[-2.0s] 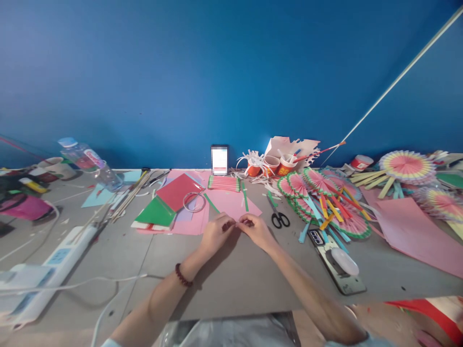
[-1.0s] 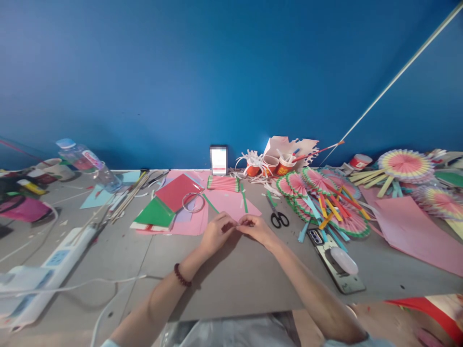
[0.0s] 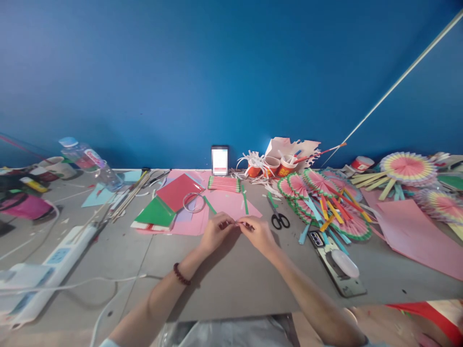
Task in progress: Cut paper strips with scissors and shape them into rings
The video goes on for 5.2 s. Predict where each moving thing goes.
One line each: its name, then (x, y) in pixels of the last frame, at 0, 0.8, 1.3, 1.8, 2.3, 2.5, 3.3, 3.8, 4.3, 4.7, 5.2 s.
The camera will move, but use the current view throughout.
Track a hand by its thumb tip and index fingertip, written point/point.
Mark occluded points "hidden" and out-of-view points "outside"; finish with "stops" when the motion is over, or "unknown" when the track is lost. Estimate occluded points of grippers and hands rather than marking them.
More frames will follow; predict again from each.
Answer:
right hand: (242, 224)/(236, 226) (242, 225)/(236, 227) (243, 225)/(237, 228) (248, 217)/(245, 218) (275, 203)/(271, 201) (276, 205)/(270, 200) (278, 204)/(276, 191) (268, 205)/(263, 198) (243, 220)/(240, 220) (240, 223)/(238, 222) (242, 224)/(239, 225)

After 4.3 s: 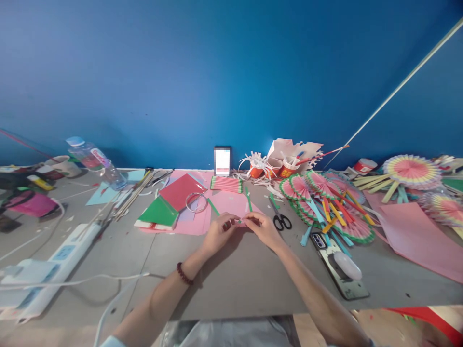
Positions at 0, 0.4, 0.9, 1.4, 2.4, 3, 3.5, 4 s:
right hand: (245, 220)/(242, 221) (242, 223)/(240, 222) (244, 224)/(241, 226) (243, 225)/(238, 224) (243, 227)/(233, 221) (243, 221)/(240, 220) (243, 222)/(242, 225) (243, 222)/(240, 224)

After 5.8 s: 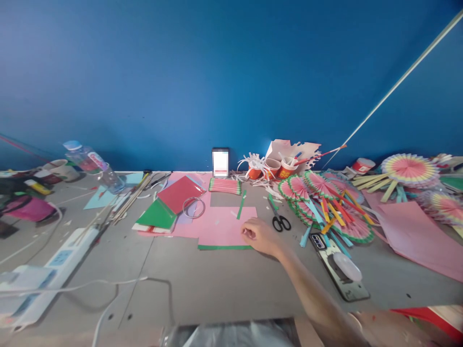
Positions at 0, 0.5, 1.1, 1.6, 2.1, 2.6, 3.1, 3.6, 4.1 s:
pink paper sheet with green edge: (227, 227) (232, 218) (234, 218) (235, 217) (239, 217) (224, 204) stops
pack of colored paper: (180, 195) (180, 195) (182, 191) (182, 191) (180, 192) (208, 189) (239, 214) (236, 215) (228, 220)
thin tape roll: (194, 207) (194, 207) (197, 210) (201, 217) stops
right hand: (245, 235)/(243, 237) (250, 228)/(243, 217) (250, 229)/(251, 232) (249, 229)/(251, 232) (248, 229)/(254, 228) (242, 224)/(245, 208) (254, 213)/(257, 212) (255, 220)/(252, 211) (236, 219)/(225, 208)

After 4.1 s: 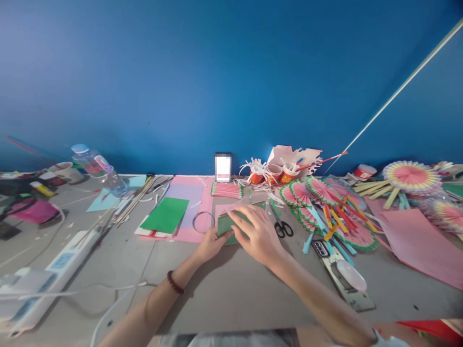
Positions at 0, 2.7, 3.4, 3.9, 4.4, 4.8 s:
pack of colored paper: (230, 225) (233, 233) (223, 208) (176, 198) (180, 201) (182, 203)
light green paper sheet: hidden (240, 233) (305, 198) (264, 212) (256, 215) (250, 217)
right hand: (238, 224)/(227, 213) (242, 233)/(248, 240) (346, 194)/(343, 194) (287, 200)/(285, 202) (277, 204)/(277, 204) (270, 207)/(271, 206)

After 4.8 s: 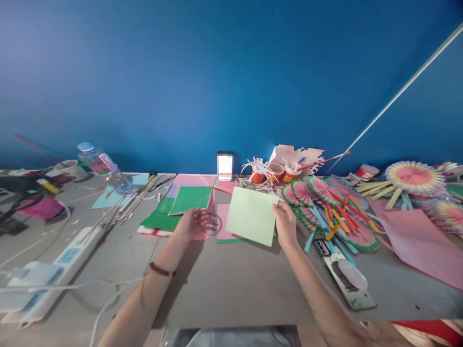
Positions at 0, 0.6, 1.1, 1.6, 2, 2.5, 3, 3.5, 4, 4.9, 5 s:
light green paper sheet: (252, 216) (242, 213) (232, 207) (217, 201) (217, 202) (217, 202) (215, 198) (219, 202) (222, 204) stops
black-handled scissors: (287, 229) (287, 229) (287, 229) (287, 229) (280, 225) (284, 224) (265, 228) (256, 232) stops
left hand: (200, 210)/(203, 210) (217, 210)/(219, 221) (223, 214)/(221, 220) (209, 207)/(208, 211) (208, 207)/(208, 211) (208, 206)/(207, 208) (202, 205)/(202, 204) (207, 207)/(207, 204) stops
right hand: (272, 206)/(273, 206) (265, 209)/(263, 205) (251, 217)/(253, 216) (278, 220)/(277, 221) (287, 229)/(291, 233) (287, 227)/(289, 230) (263, 232)/(264, 230) (254, 237)/(256, 236) stops

